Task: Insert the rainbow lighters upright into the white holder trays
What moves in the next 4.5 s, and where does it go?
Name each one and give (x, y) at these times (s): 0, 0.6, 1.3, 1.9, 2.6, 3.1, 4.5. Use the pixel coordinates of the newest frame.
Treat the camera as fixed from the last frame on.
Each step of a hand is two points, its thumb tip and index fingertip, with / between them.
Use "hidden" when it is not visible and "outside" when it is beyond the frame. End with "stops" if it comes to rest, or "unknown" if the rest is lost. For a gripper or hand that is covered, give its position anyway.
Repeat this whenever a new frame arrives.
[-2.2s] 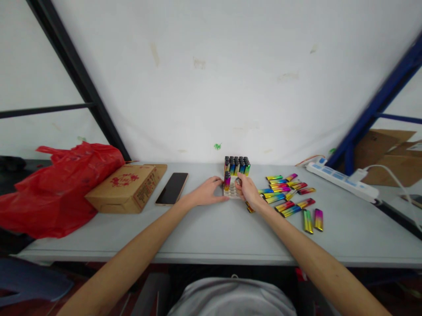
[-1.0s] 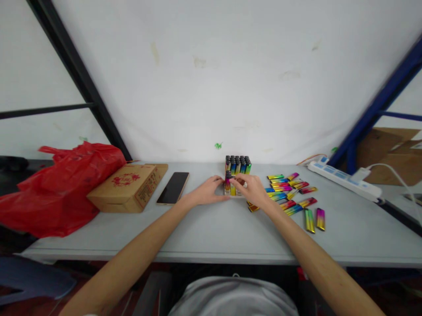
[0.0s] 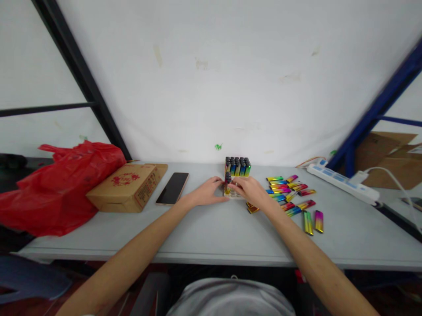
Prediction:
green rainbow lighter: (274, 179) (271, 178) (258, 168) (247, 176) (243, 182) (235, 188) (228, 190)
right hand: (228, 187)/(231, 188) (266, 178)/(276, 177) (255, 171)/(254, 161) (240, 171)/(243, 180) (235, 178)/(240, 187) (231, 183)/(240, 190) (263, 192)/(261, 190)

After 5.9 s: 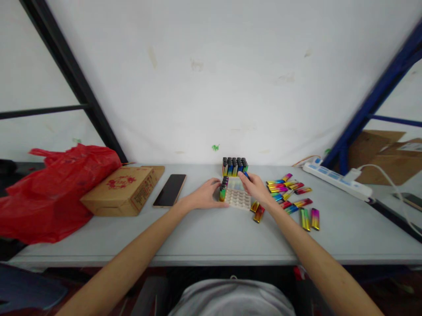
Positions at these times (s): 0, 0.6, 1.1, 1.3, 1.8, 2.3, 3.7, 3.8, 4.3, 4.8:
blue rainbow lighter: (247, 176) (248, 179) (235, 186) (235, 183) (234, 184) stops
red rainbow lighter: (259, 213) (259, 213) (259, 213) (259, 213) (259, 213) (259, 213) (261, 203) (261, 194) (243, 174) (245, 181)
right hand: (238, 172)/(245, 184) (239, 175)/(245, 186) (231, 181)/(237, 189) (233, 181)/(237, 187) (231, 186)/(233, 189) (248, 186)/(246, 186) (262, 211)/(258, 195) (262, 201)/(258, 189) (240, 175)/(242, 164) (238, 177)/(241, 187)

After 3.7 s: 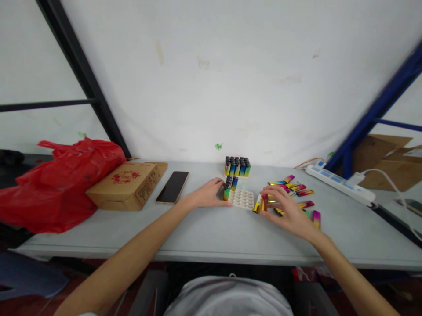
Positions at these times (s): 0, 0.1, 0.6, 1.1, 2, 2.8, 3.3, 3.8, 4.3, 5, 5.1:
red rainbow lighter: (264, 203) (265, 194) (247, 173) (248, 181) (250, 182) (236, 188) stops
blue rainbow lighter: hidden hidden hidden hidden hidden hidden hidden (280, 196) (268, 179) (248, 182) (249, 182)
right hand: (263, 211)/(260, 195) (264, 201)/(260, 189) (242, 174)/(244, 163) (241, 176)/(243, 186) (242, 178)/(246, 188) (234, 186)/(238, 191) (243, 181)/(246, 188) (277, 199)/(274, 199) (270, 180)/(267, 177) (245, 174)/(244, 181) (243, 174)/(243, 181)

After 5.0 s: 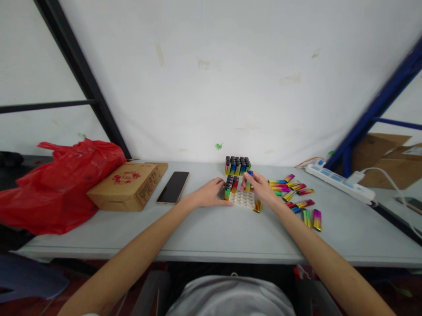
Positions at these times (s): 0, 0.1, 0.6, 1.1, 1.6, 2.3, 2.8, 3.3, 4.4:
blue rainbow lighter: (249, 182) (250, 181) (251, 183) (251, 183) (244, 188) (236, 189) stops
pile of rainbow lighters: (291, 196) (291, 196) (291, 196) (291, 196) (291, 196) (291, 196) (291, 196) (291, 199) (279, 194)
right hand: (245, 173)/(245, 180) (244, 174)/(243, 181) (241, 178)/(249, 191) (242, 179)/(248, 190) (240, 182)/(246, 190) (234, 188)/(237, 191) (239, 185)/(245, 194) (293, 186)/(290, 180) (281, 198)/(282, 187)

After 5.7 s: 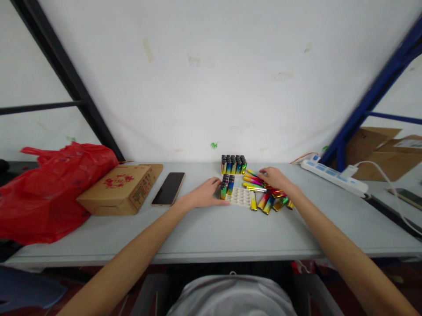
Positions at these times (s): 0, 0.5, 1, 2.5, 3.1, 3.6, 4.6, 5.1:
blue rainbow lighter: (253, 175) (262, 178) (256, 167) (246, 180) (247, 179) (234, 190) (230, 190) (230, 190)
right hand: (258, 173)/(259, 174) (259, 179)/(258, 179) (259, 162)/(260, 158) (238, 179)/(245, 188) (237, 176)/(242, 183) (232, 185)/(240, 192) (258, 179)/(259, 180) (256, 176)/(255, 177)

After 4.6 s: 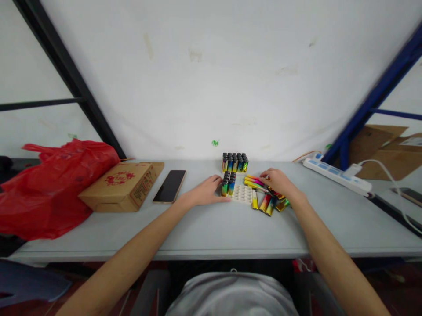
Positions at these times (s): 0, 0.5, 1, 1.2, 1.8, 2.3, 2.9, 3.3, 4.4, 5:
red rainbow lighter: (255, 179) (255, 173) (259, 171) (249, 176) (249, 179) (248, 179) (240, 187) (233, 189) (225, 189) (224, 189)
magenta rainbow lighter: (253, 184) (253, 184) hidden hidden hidden hidden hidden hidden (254, 181) (256, 169)
right hand: (260, 178)/(260, 179) (258, 175)/(257, 175) (259, 162)/(257, 169) (250, 168)/(248, 172) (239, 177)/(249, 188) (238, 177)/(246, 186) (235, 183)/(243, 190) (232, 188)/(237, 191) (255, 183)/(256, 183) (257, 163)/(256, 165)

